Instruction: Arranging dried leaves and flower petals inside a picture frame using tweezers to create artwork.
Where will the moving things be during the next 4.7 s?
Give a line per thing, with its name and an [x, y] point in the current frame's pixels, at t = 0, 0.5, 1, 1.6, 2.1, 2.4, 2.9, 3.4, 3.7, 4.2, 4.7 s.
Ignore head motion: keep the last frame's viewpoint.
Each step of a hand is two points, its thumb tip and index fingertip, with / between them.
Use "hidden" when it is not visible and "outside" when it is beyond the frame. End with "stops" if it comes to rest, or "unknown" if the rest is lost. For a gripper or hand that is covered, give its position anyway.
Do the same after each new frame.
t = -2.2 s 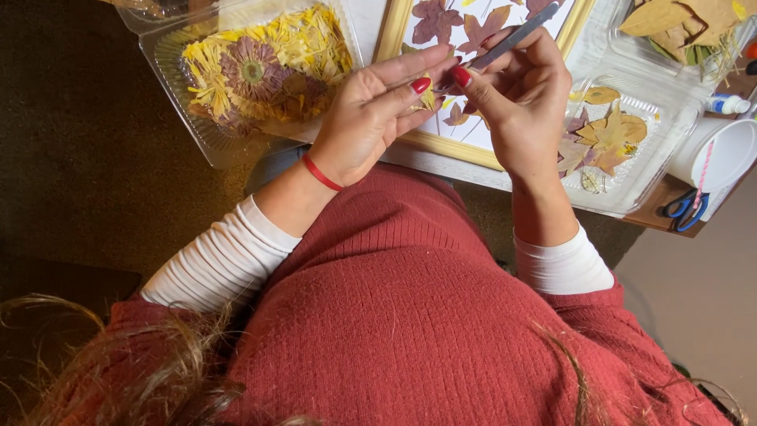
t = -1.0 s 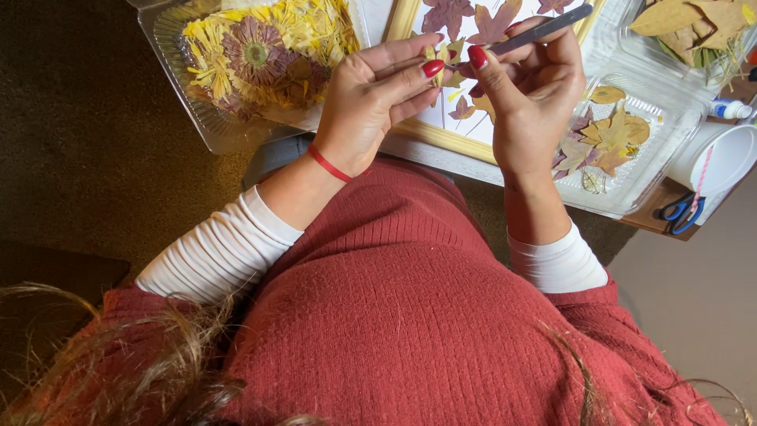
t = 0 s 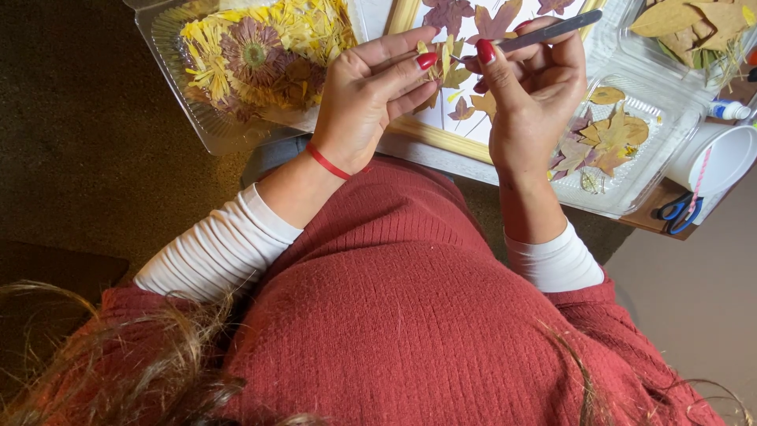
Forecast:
metal tweezers: [530, 38] [519, 38] [519, 53] [515, 50] [516, 47] [519, 48] [521, 47] [536, 46] stops
small bunch of dried yellow petals: [435, 59] [425, 55] [426, 46] [425, 46] [425, 45] [430, 51] [434, 47] stops
left hand: [420, 64]/[431, 34] [423, 70]/[431, 38] [421, 59]/[428, 25] [420, 60]/[427, 26] [421, 61]/[427, 26] [424, 68]/[433, 23] [422, 66]/[433, 26] [426, 68]/[433, 27] [425, 66]/[436, 23] stops
right hand: [487, 49]/[521, 32] [480, 52]/[512, 33] [476, 68]/[499, 50] [470, 65]/[492, 48] [476, 61]/[495, 43] [480, 60]/[498, 46] [483, 60]/[502, 44] [495, 56]/[515, 40] stops

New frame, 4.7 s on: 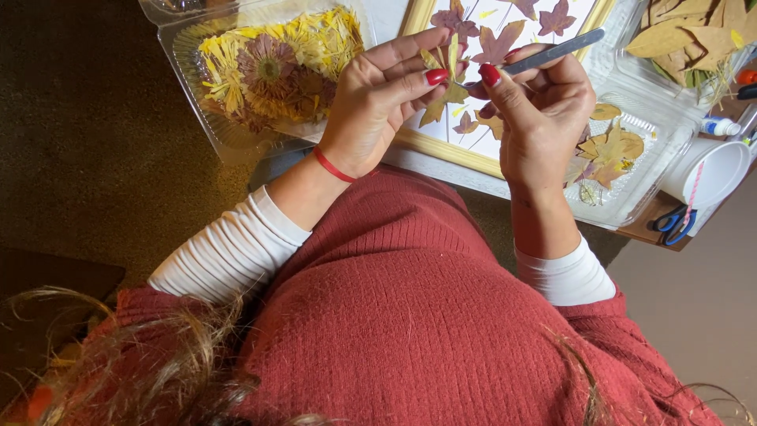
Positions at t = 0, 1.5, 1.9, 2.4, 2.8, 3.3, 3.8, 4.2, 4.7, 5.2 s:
metal tweezers: [535, 59] [546, 63] [607, 77] [576, 117] [532, 159] [504, 167] [520, 132] [507, 122] [493, 123] [503, 127]
small bunch of dried yellow petals: [442, 60] [444, 62] [438, 59] [439, 68] [435, 69] [434, 81] [442, 82] [448, 89] [449, 92] [454, 97]
single pale dried petal: hidden hidden [526, 85] [500, 112] [484, 128] [469, 143] hidden hidden hidden hidden
left hand: [429, 76]/[440, 34] [434, 80]/[440, 33] [428, 79]/[436, 39] [429, 87]/[437, 51] [429, 86]/[436, 52] [427, 99]/[433, 63] [434, 98]/[444, 58] [439, 104]/[452, 66] [438, 106]/[451, 68] [440, 104]/[452, 72]
right hand: [493, 71]/[513, 58] [502, 73]/[521, 60] [565, 82]/[586, 74] [548, 112]/[561, 109] [511, 151]/[521, 150] [489, 160]/[496, 159] [508, 146]/[516, 136] [512, 138]/[511, 127] [509, 133]/[496, 116] [509, 143]/[509, 128]

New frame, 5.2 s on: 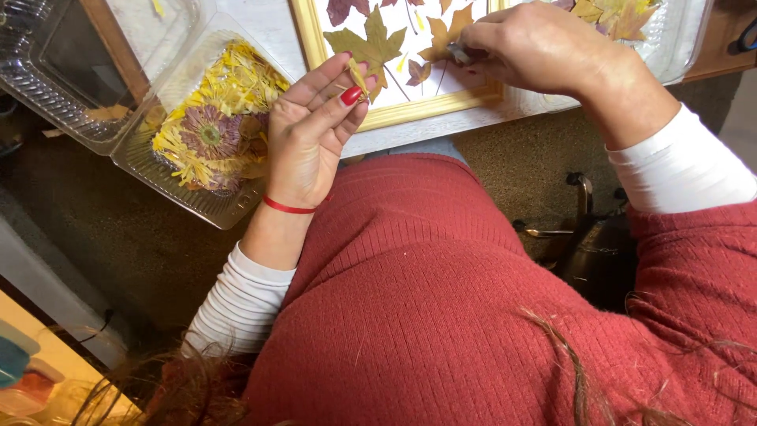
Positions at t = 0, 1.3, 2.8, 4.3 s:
metal tweezers: [459, 53] [418, 48] [424, 24] [426, 34]
small bunch of dried yellow petals: [357, 79] [363, 69] [363, 65] [361, 89]
right hand: [476, 66]/[468, 49] [397, 66]/[414, 50] [394, 58]/[407, 25] [402, 64]/[410, 32]

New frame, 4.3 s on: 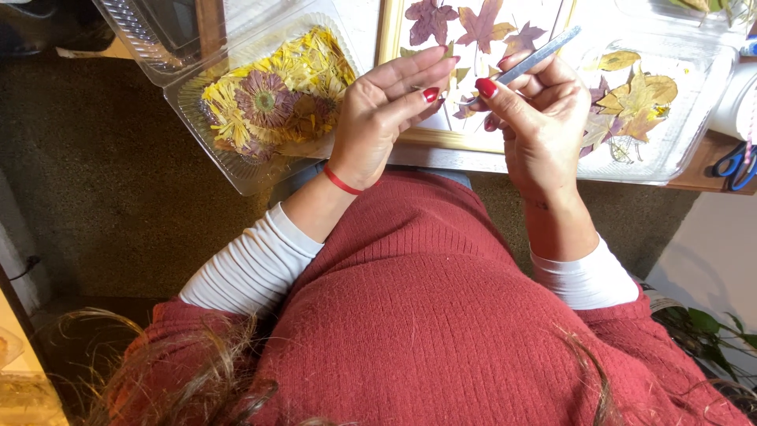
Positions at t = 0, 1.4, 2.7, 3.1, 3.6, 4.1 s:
metal tweezers: [520, 67] [510, 60] [441, 82] [500, 39] [528, 82] [503, 78]
small bunch of dried yellow petals: [440, 95] [444, 80] [380, 62] [382, 58] [397, 64] [404, 72]
single pale yellow dried petal: hidden hidden hidden [470, 85] [472, 92] [455, 72]
left hand: [423, 91]/[435, 50] [429, 81]/[441, 57] [364, 63]/[378, 32] [367, 61]/[379, 32] [384, 67]/[399, 39] [391, 70]/[405, 43]
right hand: [490, 86]/[505, 62] [492, 74]/[500, 55] [450, 108]/[447, 79] [491, 78]/[498, 54] [504, 83]/[520, 75] [480, 72]/[500, 73]

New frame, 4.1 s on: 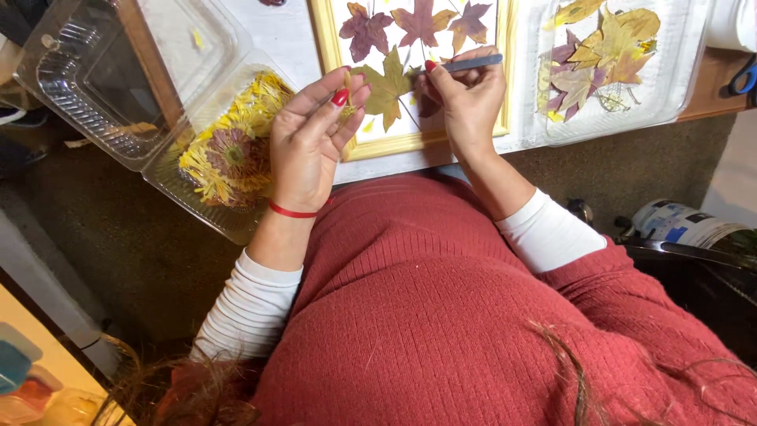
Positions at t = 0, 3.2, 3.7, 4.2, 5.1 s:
metal tweezers: [461, 65] hidden hidden hidden outside
small bunch of dried yellow petals: [349, 99] [334, 99] [337, 99] [344, 92] [382, 95]
single pale yellow dried petal: [412, 73] hidden hidden hidden outside
left hand: [335, 101]/[342, 72] [329, 90]/[331, 63] [331, 92]/[333, 65] [332, 82]/[340, 53] [365, 89]/[383, 71]

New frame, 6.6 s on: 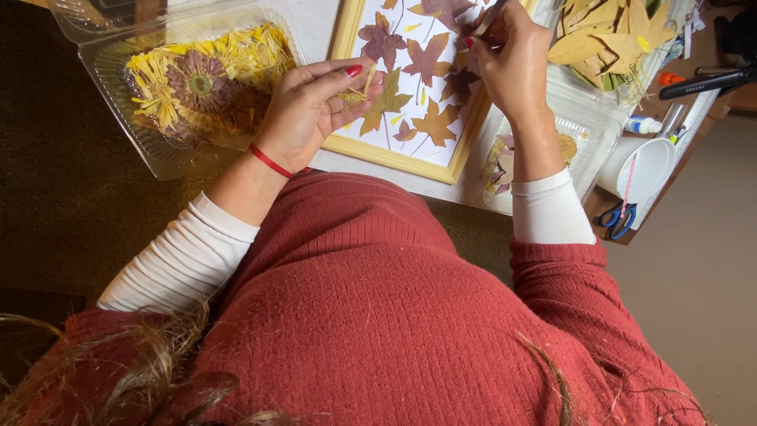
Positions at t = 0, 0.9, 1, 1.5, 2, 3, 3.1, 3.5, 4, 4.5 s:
metal tweezers: [486, 21] [499, 19] [508, 19] [499, 45] [500, 44] [525, 58] [528, 59] [498, 76] [485, 77] [459, 172]
small bunch of dried yellow petals: [360, 89] [357, 88] [357, 87] [369, 86] [374, 83] [383, 88] [386, 91] [411, 92] [413, 92] [419, 107]
left hand: [347, 73]/[370, 64] [347, 71]/[369, 64] [347, 71]/[370, 64] [357, 69]/[378, 61] [361, 66]/[383, 58] [368, 69]/[391, 66] [375, 72]/[396, 70] [403, 84]/[422, 67] [404, 84]/[422, 65] [411, 97]/[432, 81]
right hand: [477, 42]/[489, 26] [478, 35]/[495, 27] [480, 34]/[495, 32] [476, 44]/[489, 40] [477, 41]/[491, 38] [515, 52]/[529, 56] [514, 57]/[530, 56] [478, 84]/[490, 68] [458, 90]/[470, 75] [457, 155]/[459, 144]

